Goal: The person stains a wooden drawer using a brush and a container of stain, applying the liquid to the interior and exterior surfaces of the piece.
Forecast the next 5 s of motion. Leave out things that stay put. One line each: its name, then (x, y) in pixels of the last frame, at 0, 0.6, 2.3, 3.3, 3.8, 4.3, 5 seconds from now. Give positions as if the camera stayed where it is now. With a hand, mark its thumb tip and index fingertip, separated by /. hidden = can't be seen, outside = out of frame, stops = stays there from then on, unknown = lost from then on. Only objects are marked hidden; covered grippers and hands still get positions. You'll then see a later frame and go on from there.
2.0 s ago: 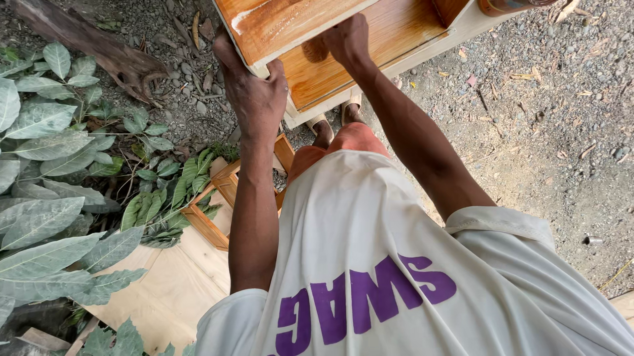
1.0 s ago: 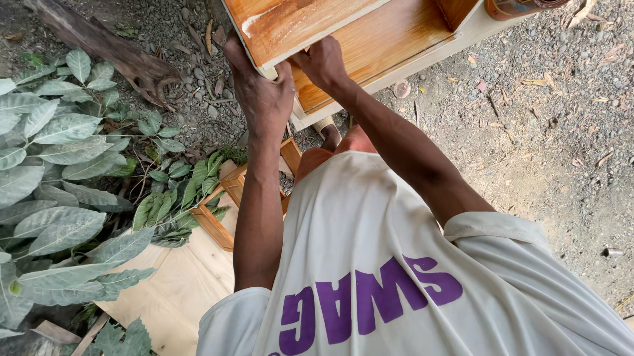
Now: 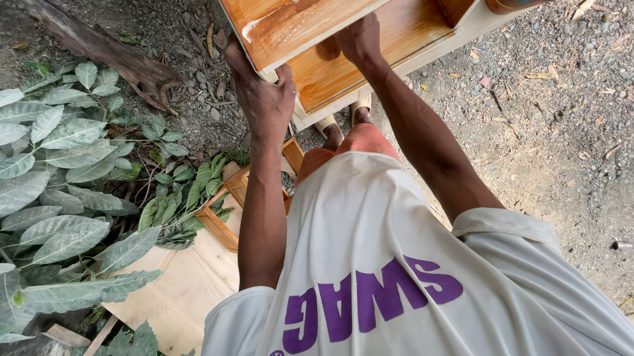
wooden drawer: (335, 35) (333, 39) (340, 41) (336, 44) (343, 41) (341, 43) (346, 56)
paintbrush: (335, 45) (337, 46) (417, 17) (321, 74) (435, 13) (341, 81) (425, 53)
right hand: (332, 33)/(334, 23) (333, 42)/(336, 34) (414, 9)/(416, 3) (311, 75)/(312, 72) (428, 21)/(431, 11) (338, 87)/(339, 79) (421, 50)/(425, 53)

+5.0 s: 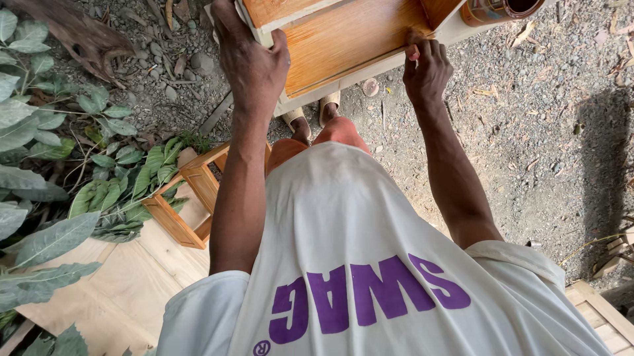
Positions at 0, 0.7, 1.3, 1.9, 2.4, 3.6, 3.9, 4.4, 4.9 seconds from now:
wooden drawer: (342, 30) (336, 13) outside (385, 9) (375, 5) stops
paintbrush: (413, 44) (332, 72) (574, 68) outside outside outside outside outside outside
left hand: (270, 27)/(237, 1) (263, 33)/outside (290, 53)/(256, 26) (285, 71)/(252, 41) (280, 138)/(261, 120) (292, 164)/(290, 169) (290, 165)/(282, 166) (294, 163)/(288, 164) (296, 162)/(289, 163)
right hand: (411, 41)/(413, 45) (322, 74)/(324, 69) (580, 64)/(576, 63) outside outside outside outside outside outside

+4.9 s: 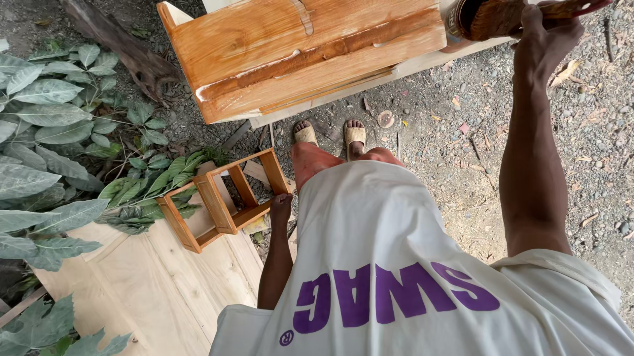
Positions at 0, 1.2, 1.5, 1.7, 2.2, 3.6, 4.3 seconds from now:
wooden drawer: (307, 51) (304, 44) (291, 38) (289, 39) (296, 41) (304, 15) (291, 16)
paintbrush: (525, 14) (510, 111) (500, 127) (499, 131) (494, 112) (478, 103) (473, 112)
left hand: (292, 189)/(289, 191) (387, 69)/(381, 57) (390, 49)/(385, 44) (391, 42)/(391, 44) (378, 47)/(387, 28) (313, 19)/(299, 6) (215, 27)/outside
right hand: (533, 18)/(534, 19) (529, 116)/(517, 121) (515, 135)/(505, 138) (516, 138)/(506, 140) (511, 120)/(501, 123) (495, 108)/(488, 114) (489, 118)/(483, 123)

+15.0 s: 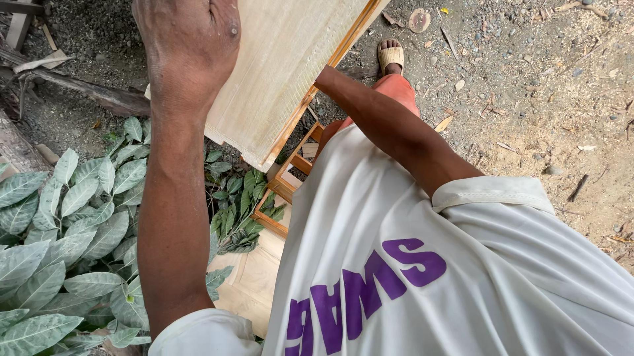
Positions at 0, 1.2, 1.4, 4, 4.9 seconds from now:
wooden drawer: (277, 69) (281, 56) (281, 53) (257, 65) (244, 146)
left hand: outside outside outside (224, 3)/outside (196, 135)/(212, 105)
right hand: (267, 64)/(260, 50) (278, 45)/(272, 30) (281, 47)/(281, 18) (299, 75)/(297, 51) outside

